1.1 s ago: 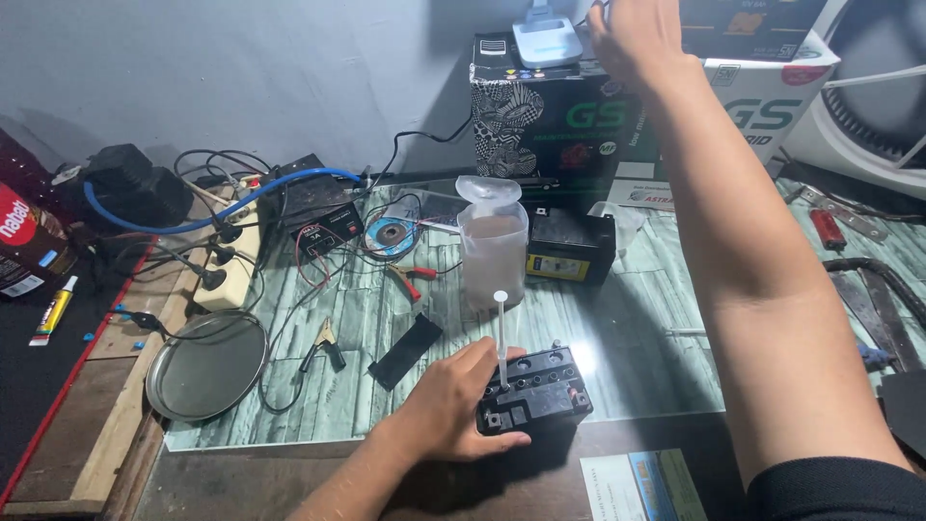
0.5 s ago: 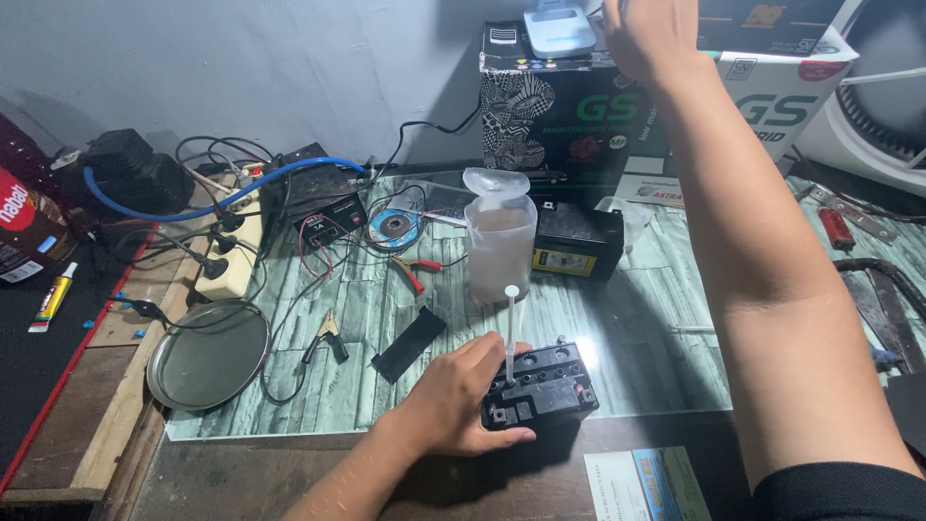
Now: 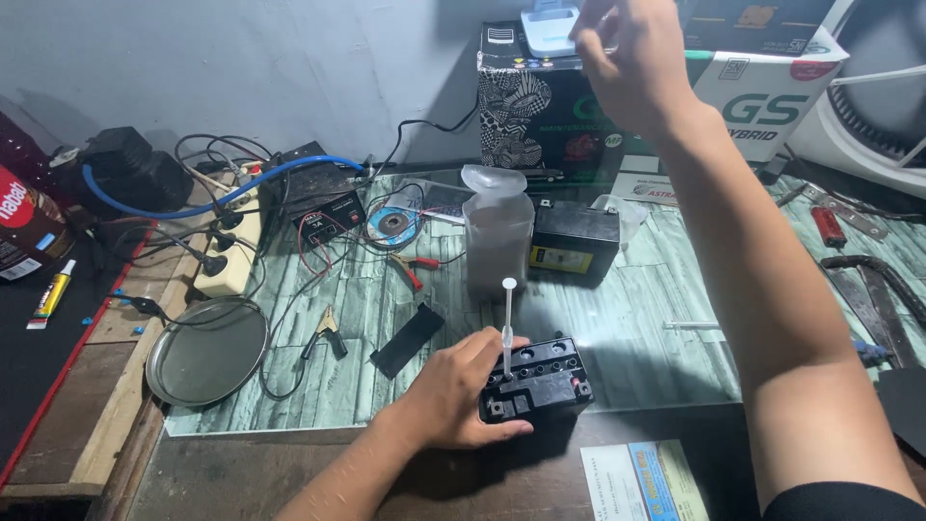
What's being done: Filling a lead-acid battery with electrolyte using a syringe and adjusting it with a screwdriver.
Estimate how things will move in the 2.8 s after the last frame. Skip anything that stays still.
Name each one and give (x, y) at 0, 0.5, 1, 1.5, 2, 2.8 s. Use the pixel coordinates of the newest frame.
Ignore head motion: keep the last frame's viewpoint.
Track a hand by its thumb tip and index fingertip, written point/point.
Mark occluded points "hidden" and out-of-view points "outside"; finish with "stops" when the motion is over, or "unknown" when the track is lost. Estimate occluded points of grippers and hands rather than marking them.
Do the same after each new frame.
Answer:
thin white plastic syringe: (508, 327) (508, 324) (507, 316) (614, 255) (687, 99) (574, 146)
left hand: (533, 431)/(516, 346) (526, 429)/(505, 333) (524, 427)/(507, 330) (443, 317)/(442, 290) (460, 150)/(456, 148) (257, 121)/(278, 123)
right hand: (579, 31)/(585, 38) (502, 330)/(511, 304) (503, 348)/(519, 328) (578, 284)/(569, 286) (697, 114)/(681, 103) (598, 126)/(569, 140)

